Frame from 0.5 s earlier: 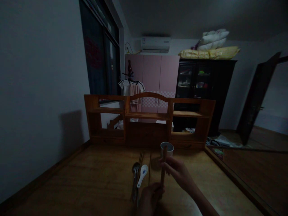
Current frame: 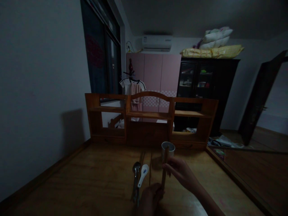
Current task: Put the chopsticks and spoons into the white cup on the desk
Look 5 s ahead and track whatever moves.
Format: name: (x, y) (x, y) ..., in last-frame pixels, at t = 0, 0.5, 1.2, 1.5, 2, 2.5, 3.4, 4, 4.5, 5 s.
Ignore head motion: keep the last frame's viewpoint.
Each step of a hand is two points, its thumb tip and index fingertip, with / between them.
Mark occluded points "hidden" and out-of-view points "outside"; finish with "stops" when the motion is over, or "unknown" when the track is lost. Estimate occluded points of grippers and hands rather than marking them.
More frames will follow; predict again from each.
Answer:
pair of wooden chopsticks: (165, 170) (164, 173) (169, 177) (169, 177) (167, 173) (164, 173) (143, 167) (135, 177) (153, 177) (165, 175)
wooden chopstick: (150, 171) (150, 171) (149, 176) (155, 168) (163, 170) (163, 173) (164, 168) (149, 172) (151, 171) (151, 171)
left hand: (163, 191)/(166, 194) (157, 177)/(161, 178) (153, 164)/(154, 163) (158, 158)/(158, 158) (165, 170)/(168, 168) (167, 177)/(168, 175) (148, 167)/(148, 165) (137, 175)/(137, 174) (158, 177)/(156, 178) (169, 181)/(169, 176)
right hand: (165, 165)/(166, 170) (165, 166)/(166, 171) (171, 169)/(170, 172) (171, 169)/(169, 171) (169, 167)/(166, 168) (166, 166)/(166, 171) (162, 155)/(161, 160) (154, 156)/(152, 153) unknown

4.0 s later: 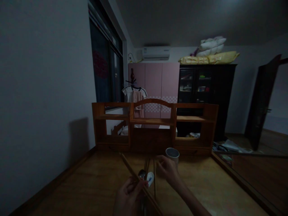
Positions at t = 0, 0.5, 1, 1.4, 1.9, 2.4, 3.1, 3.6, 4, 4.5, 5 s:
pair of wooden chopsticks: (142, 184) (159, 183) (170, 182) (176, 183) (172, 183) (170, 181) (170, 182) (170, 180) (170, 180) (168, 179) (182, 131)
left hand: (144, 181)/(143, 180) (164, 183)/(162, 184) (175, 187)/(174, 183) (179, 194)/(180, 191) (176, 191)/(176, 187) unknown

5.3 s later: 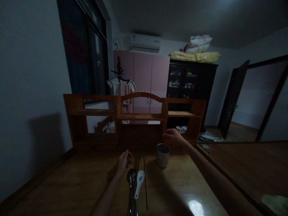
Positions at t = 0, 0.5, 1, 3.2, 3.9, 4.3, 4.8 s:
wooden chopstick: (146, 180) (146, 180) (146, 180) (149, 168) (150, 162) (150, 160) (153, 156)
wooden chopstick: (135, 170) (135, 170) (135, 170) (135, 170) (134, 173) (135, 171) (127, 153)
left hand: (129, 150)/(131, 155) (128, 150)/(130, 155) (128, 151)/(131, 155) (134, 160)/(134, 157) (139, 165)/(137, 164) (137, 166)/(136, 168) (128, 147)/(129, 147)
right hand: (164, 135)/(166, 137) (160, 140)/(162, 143) (160, 141)/(161, 143) (150, 174)/(147, 162) (157, 176)/(148, 160) (156, 176)/(150, 158) (154, 166)/(152, 155)

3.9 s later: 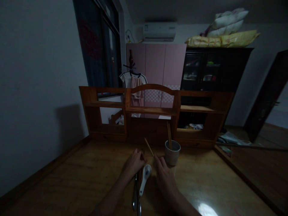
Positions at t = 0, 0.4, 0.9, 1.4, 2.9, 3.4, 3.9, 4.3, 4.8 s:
wooden chopstick: (156, 158) (156, 156) (159, 153) (161, 153) stops
wooden chopstick: (140, 166) (140, 165) (132, 146) (148, 145) (156, 152) (160, 154) stops
left hand: (145, 159)/(143, 158) (144, 160)/(143, 161) (135, 140)/(136, 140) (148, 145)/(148, 139) (158, 160)/(159, 156) (159, 164)/(162, 159) (159, 165)/(162, 162) stops
right hand: (163, 174)/(155, 155) (162, 174)/(156, 154) (160, 163)/(159, 151) (160, 162)/(160, 153) (162, 159)/(161, 157) (163, 158)/(162, 156) (163, 158)/(162, 158) stops

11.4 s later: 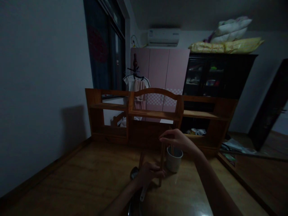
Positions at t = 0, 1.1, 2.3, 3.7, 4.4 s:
wooden chopstick: (162, 161) (163, 156) (181, 145) (177, 144) (177, 143)
wooden chopstick: (161, 161) (162, 156) (179, 145) (176, 143) (175, 143)
left hand: (164, 173)/(165, 175) (163, 170)/(165, 169) (151, 155)/(155, 166) (152, 156)/(153, 167) (152, 157)/(152, 168)
right hand: (162, 140)/(161, 140) (165, 140)/(166, 142) (182, 134)/(183, 137) (176, 137)/(176, 140) (175, 139)/(176, 142)

